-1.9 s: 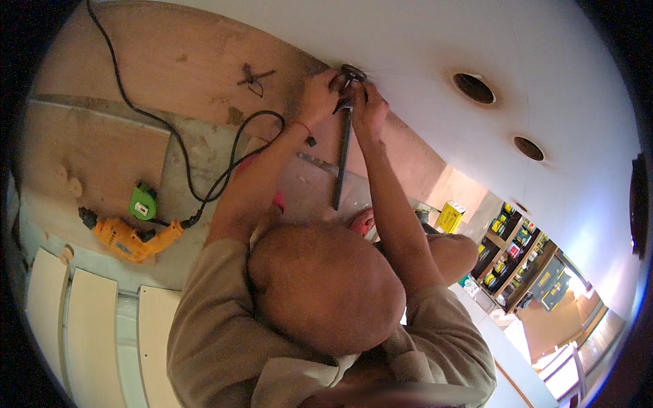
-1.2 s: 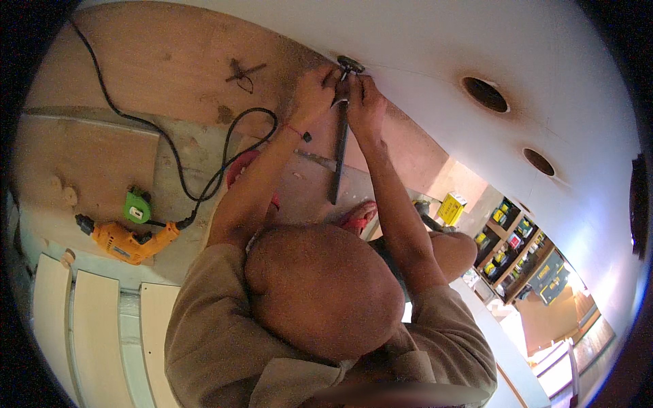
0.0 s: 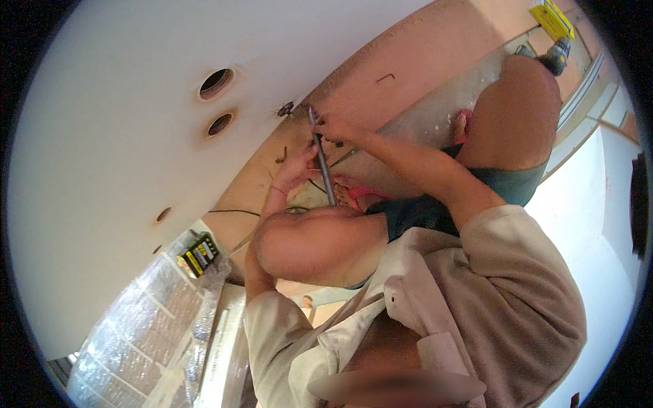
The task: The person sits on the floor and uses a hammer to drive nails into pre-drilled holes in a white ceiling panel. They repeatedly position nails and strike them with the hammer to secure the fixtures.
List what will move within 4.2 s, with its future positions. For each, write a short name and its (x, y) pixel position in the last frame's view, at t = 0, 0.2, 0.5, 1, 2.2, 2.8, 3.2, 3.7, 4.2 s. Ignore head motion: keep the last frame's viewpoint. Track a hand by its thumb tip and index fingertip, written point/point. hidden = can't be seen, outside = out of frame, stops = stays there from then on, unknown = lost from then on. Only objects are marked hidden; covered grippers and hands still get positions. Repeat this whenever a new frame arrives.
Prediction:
claw hammer with grey metal handle: (320, 153) (290, 145) (286, 128) (298, 75) (288, 97) (285, 95) (269, 113) (268, 118) (263, 131)
left hand: (316, 145)/(323, 147) (292, 136)/(297, 140) (287, 123)/(280, 119) (277, 85)/(286, 78) (286, 95)/(280, 95) (270, 100)/(279, 94) (262, 116)/(269, 105) (260, 122)/(265, 108) (257, 134)/(259, 120)
right hand: (309, 130)/(318, 134) (304, 119)/(312, 123) (311, 69)/(314, 61) outside outside outside outside/(432, 2) (397, 5)/(410, 5) (396, 12)/(405, 8)

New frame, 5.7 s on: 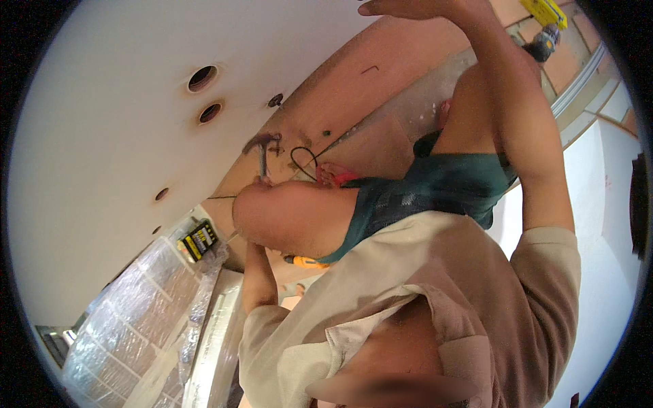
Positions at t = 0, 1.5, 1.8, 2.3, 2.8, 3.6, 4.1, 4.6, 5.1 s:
claw hammer with grey metal handle: (263, 171) (270, 167) (266, 162) (263, 159) (265, 150) (309, 167) stops
left hand: (258, 173)/(263, 179) (297, 123)/(311, 124) (295, 128)/(310, 128) (296, 123)/(306, 126) (294, 121)/(302, 126) (287, 163)/(292, 164) (346, 251)/(343, 245) (357, 224)/(346, 222) (337, 285)/(344, 276)
right hand: (375, 6)/outside (275, 63)/(258, 67) (279, 58)/(260, 63) (269, 65)/(244, 41) (253, 74)/(253, 74) (433, 183)/(429, 164) (469, 228)/(477, 209) (461, 202)/(475, 189) (447, 233)/(465, 222)

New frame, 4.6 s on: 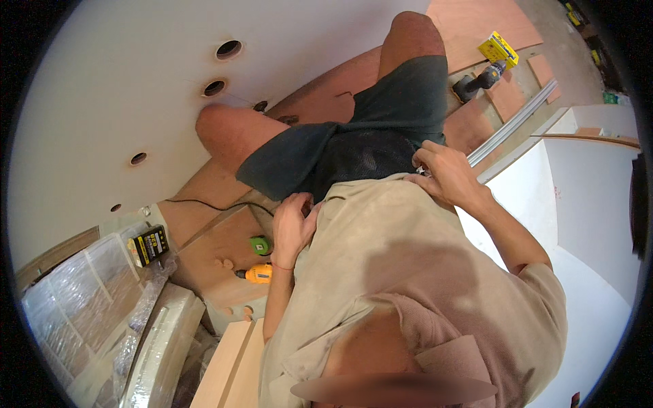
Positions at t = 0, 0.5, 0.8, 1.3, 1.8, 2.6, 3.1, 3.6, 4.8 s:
claw hammer with grey metal handle: (289, 120) (289, 120) (289, 120) (289, 120) (275, 141) (246, 108) (239, 107) (237, 96) (260, 123)
left hand: (321, 204)/(310, 205) (299, 261)/(305, 256) (335, 239)/(322, 244) (169, 235)/(175, 227) (302, 153)/(287, 147) (260, 133)/(254, 131) (250, 132)/(246, 132) (251, 111)/(242, 114) (272, 131)/(272, 139)
right hand: (413, 177)/(424, 169) (404, 193)/(418, 187) (441, 201)/(461, 196) (400, 161)/(404, 155) (255, 76)/(237, 68) (266, 64)/(267, 61) (256, 72)/(260, 65) (256, 69)/(260, 63) (261, 61)/(265, 61)

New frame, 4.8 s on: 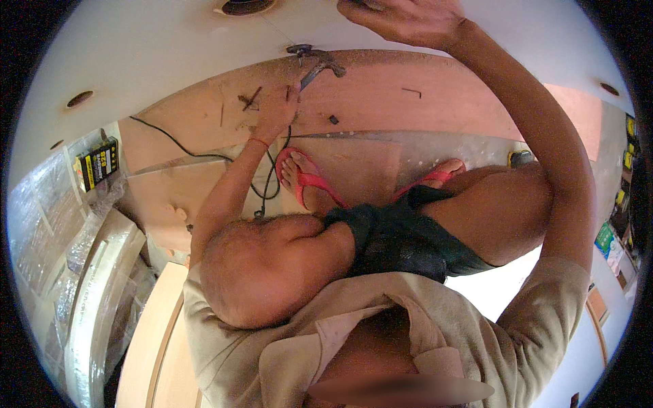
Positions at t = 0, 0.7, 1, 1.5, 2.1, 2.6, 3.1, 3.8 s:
claw hammer with grey metal handle: (297, 92) (290, 102) (296, 99) (284, 99) (275, 140) (269, 110) (263, 95) (273, 100)
left hand: (298, 85)/(291, 91) (302, 87)/(292, 95) (304, 86)/(295, 94) (301, 90)/(298, 99) (292, 119)/(292, 119) (303, 95)/(297, 99) (301, 84)/(292, 85) (309, 84)/(301, 88)
right hand: outside/(371, 6) (360, 0)/(368, 5) (366, 19)/(356, 15) (317, 56)/(333, 65) (302, 111)/(311, 98) (319, 61)/(330, 74) (322, 56)/(328, 67) (324, 54)/(333, 67)

